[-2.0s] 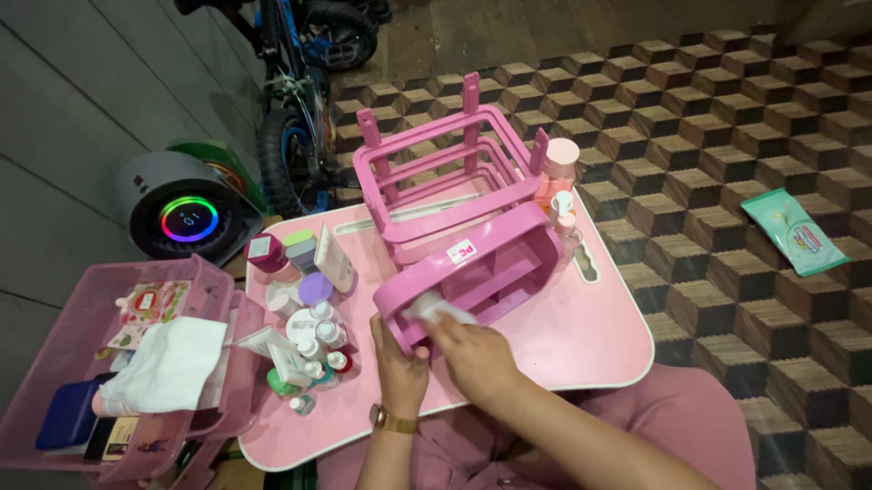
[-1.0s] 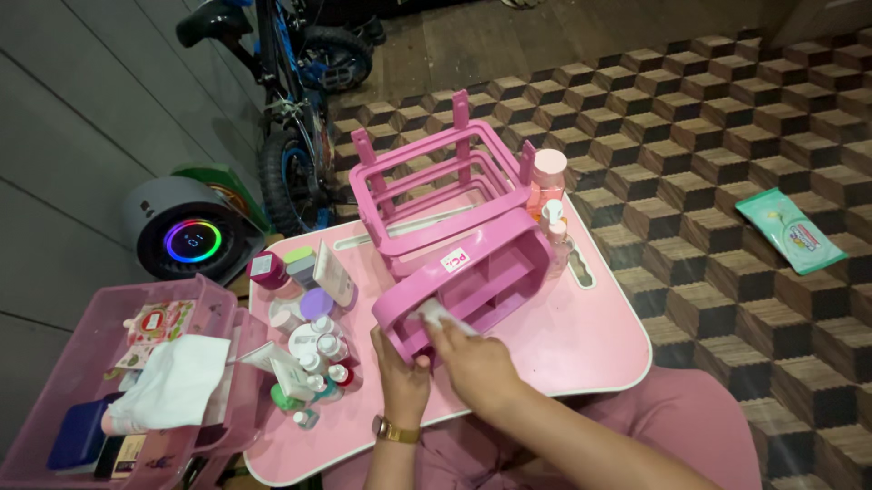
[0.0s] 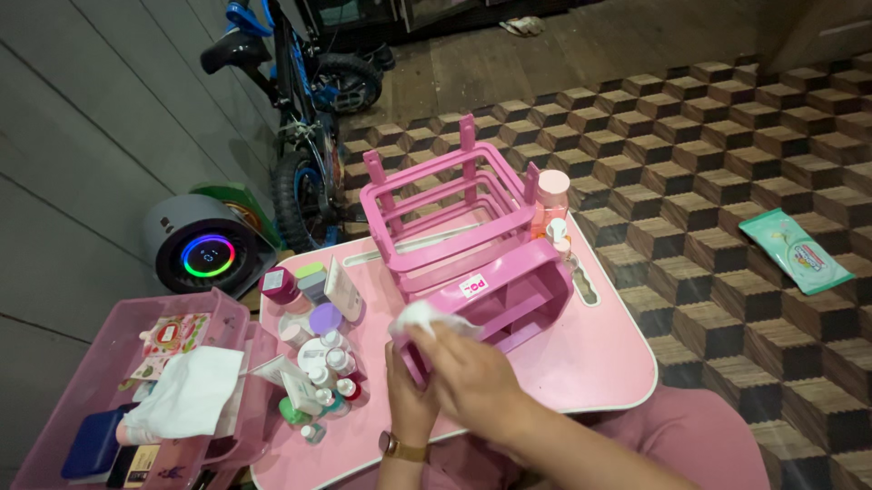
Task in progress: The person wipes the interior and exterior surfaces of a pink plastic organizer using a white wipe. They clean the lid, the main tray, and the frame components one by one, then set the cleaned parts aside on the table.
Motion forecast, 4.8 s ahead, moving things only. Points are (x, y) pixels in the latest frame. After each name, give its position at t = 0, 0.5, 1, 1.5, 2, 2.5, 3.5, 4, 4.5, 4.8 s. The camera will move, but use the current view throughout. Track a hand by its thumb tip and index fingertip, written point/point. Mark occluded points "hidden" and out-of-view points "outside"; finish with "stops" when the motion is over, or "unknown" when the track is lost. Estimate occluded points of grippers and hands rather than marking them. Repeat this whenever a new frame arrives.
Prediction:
pink compartment tray: (484, 306) (470, 312) (479, 307) (469, 314) (473, 316) (473, 315) (485, 369) (474, 334) (444, 313) (445, 331)
crumpled white wipe: (425, 318) (544, 249) (449, 301) (486, 265) (530, 235) (463, 275) (535, 421) (476, 361) (417, 389) (443, 331)
left hand: (442, 362)/(414, 334) (438, 355)/(413, 336) (438, 356)/(409, 336) (436, 357)/(407, 336) (436, 356)/(408, 335) (437, 357)/(410, 336) (444, 338)/(423, 313) (412, 330)/(438, 325) (409, 392)/(411, 365) (377, 384)/(410, 367)
right hand: (439, 372)/(418, 328) (544, 290)/(539, 238) (460, 344)/(429, 307) (457, 323)/(464, 267) (485, 288)/(512, 239) (456, 316)/(452, 281) (541, 469)/(526, 438) (473, 415)/(463, 365) (443, 428)/(414, 401) (454, 370)/(435, 344)

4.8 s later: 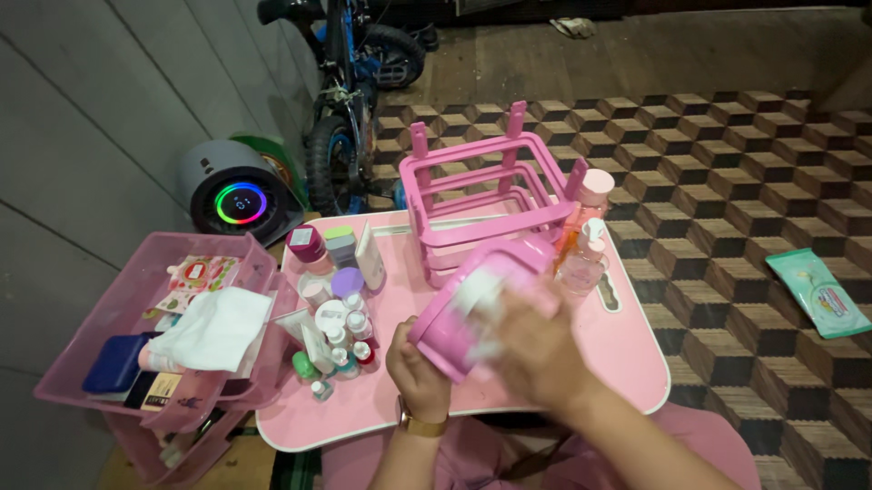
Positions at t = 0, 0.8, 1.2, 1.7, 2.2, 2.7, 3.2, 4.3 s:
pink compartment tray: (477, 305) (469, 291) (472, 295) (483, 289) (482, 292) (477, 295) (478, 315) (505, 326)
crumpled white wipe: (478, 302) (494, 254) (498, 266) (468, 310) (458, 277) (512, 264) (491, 286) (466, 277)
left hand: (406, 343)/(436, 334) (396, 317)/(422, 311) (398, 317)/(419, 302) (402, 318)/(432, 313) (401, 318)/(435, 311) (401, 317)/(424, 304) (387, 299)/(419, 311) (402, 279)/(435, 302)
right hand: (483, 342)/(470, 313) (494, 297)/(488, 263) (515, 311)/(483, 274) (458, 365)/(468, 318) (444, 332)/(451, 290) (515, 308)/(511, 287) (465, 364)/(471, 292) (437, 370)/(448, 280)

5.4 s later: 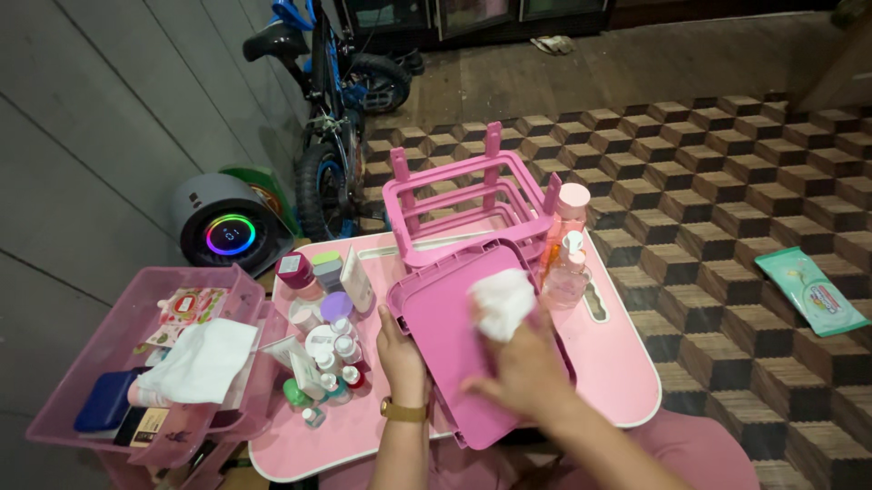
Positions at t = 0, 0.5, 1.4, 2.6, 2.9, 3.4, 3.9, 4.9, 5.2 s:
pink compartment tray: (477, 340) (469, 339) (460, 338) (488, 328) (493, 330) (474, 328) (490, 310) (476, 338) (472, 304)
crumpled white wipe: (501, 302) (546, 362) (532, 338) (457, 335) (460, 325) (522, 359) (579, 237) (488, 263) (500, 254)
left hand: (379, 305)/(415, 325) (373, 316)/(407, 322) (370, 323)/(392, 317) (385, 313)/(422, 319) (391, 303)/(427, 313) (394, 286)/(423, 301) (506, 281)/(486, 243) (462, 348)/(419, 297) (461, 349)/(418, 295)
right hand: (458, 390)/(474, 303) (501, 437)/(520, 349) (486, 414)/(513, 330) (436, 431)/(444, 340) (440, 408)/(448, 348) (498, 412)/(527, 346) (521, 280)/(539, 254) (502, 287)/(488, 273) (503, 284)/(503, 260)

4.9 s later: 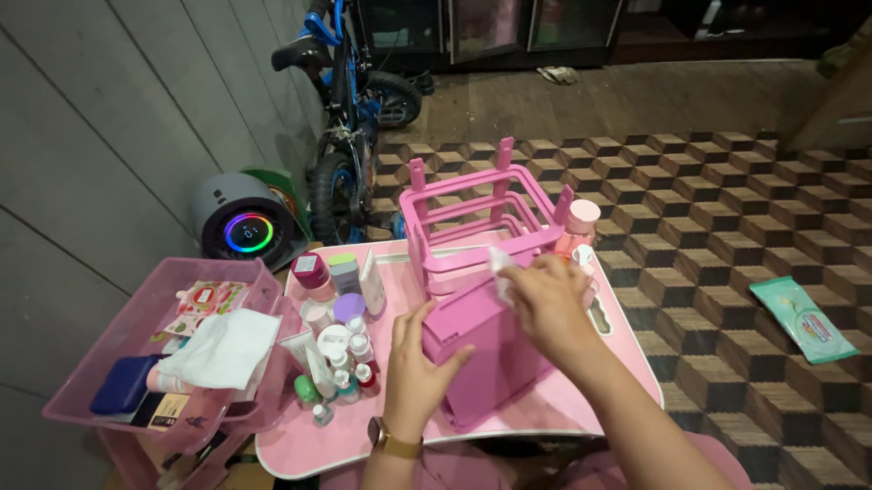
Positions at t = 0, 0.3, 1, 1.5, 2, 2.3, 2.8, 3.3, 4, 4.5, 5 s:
pink compartment tray: (488, 340) (486, 307) (495, 315) (500, 320) (514, 321) (520, 328) (524, 333) (523, 337) (530, 335) (519, 346) (514, 344)
crumpled white wipe: (501, 269) (514, 260) (536, 261) (536, 278) (482, 335) (455, 359) (469, 326) (504, 294) (460, 329) (567, 270) (582, 290)
left hand: (474, 349)/(435, 299) (473, 351)/(434, 296) (480, 365)/(441, 306) (483, 378)/(448, 313) (490, 378)/(443, 313) (480, 378)/(441, 325) (482, 387)/(447, 330) (485, 390)/(449, 332) (481, 393)/(463, 331) (478, 397)/(463, 330) (468, 386)/(456, 330)
right hand: (514, 294)/(501, 279) (516, 290)/(517, 267) (514, 334)/(537, 272) (512, 358)/(532, 286) (523, 371)/(494, 338) (493, 398)/(468, 366) (504, 347)/(481, 319) (536, 332)/(518, 296) (508, 377)/(482, 339) (604, 314)/(578, 273) (601, 325)/(588, 297)

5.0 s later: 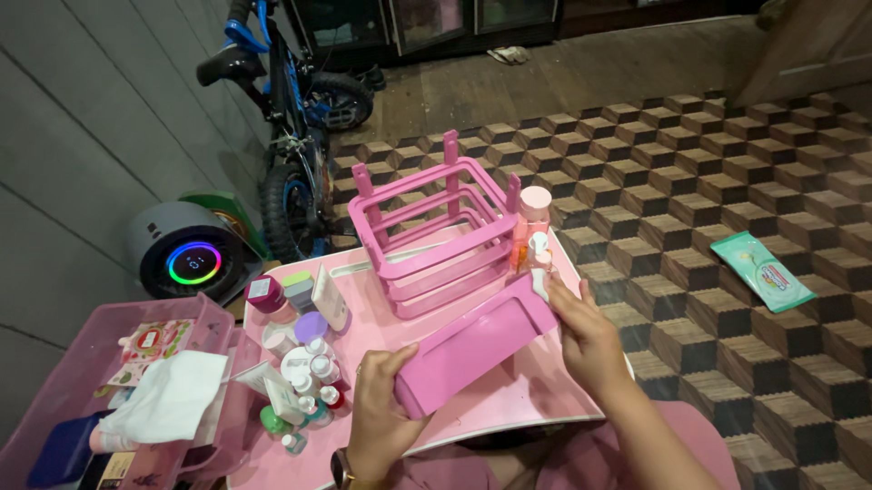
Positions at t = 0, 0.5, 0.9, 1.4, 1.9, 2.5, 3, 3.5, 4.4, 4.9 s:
pink compartment tray: (477, 347) (478, 353) (472, 356) (470, 363) (457, 408) (461, 391) (465, 325) (443, 323) (453, 341) (448, 339)
crumpled white wipe: (540, 283) (571, 324) (556, 328) (563, 365) (549, 361) (523, 380) (509, 381) (548, 356) (496, 303) (500, 319)
left hand: (435, 397)/(414, 343) (460, 433)/(452, 390) (454, 432)/(419, 389) (401, 418)/(376, 374) (378, 377)/(372, 334) (444, 297)/(436, 238) (408, 361)/(362, 321) (383, 375)/(370, 338) (400, 382)/(372, 323) (394, 377)/(370, 325)
right hand: (563, 315)/(546, 289) (576, 320)/(564, 300) (573, 327)/(559, 312) (570, 352)/(553, 346) (547, 351)/(537, 341) (507, 339)/(498, 339) (519, 345)/(505, 347) (561, 374)/(555, 355) (502, 333)/(488, 322) (503, 322)/(492, 317)

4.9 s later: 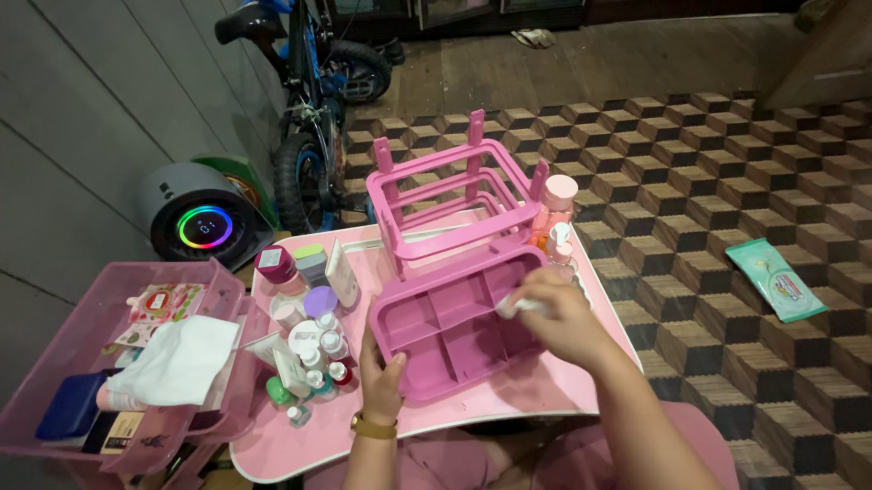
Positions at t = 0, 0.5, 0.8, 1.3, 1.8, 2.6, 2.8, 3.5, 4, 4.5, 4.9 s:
crumpled white wipe: (515, 306) (511, 288) (511, 293) (481, 315) (451, 313) hidden hidden (481, 313) (443, 324) hidden hidden
right hand: (518, 309)/(507, 303) (505, 315)/(506, 310) (511, 326)/(501, 304) (493, 323)/(489, 312) (458, 318)/(462, 305) (441, 353)/(475, 307) (440, 358)/(452, 317) (496, 330)/(480, 305) (449, 330)/(443, 324) (415, 347)/(414, 333) (409, 367)/(399, 347)

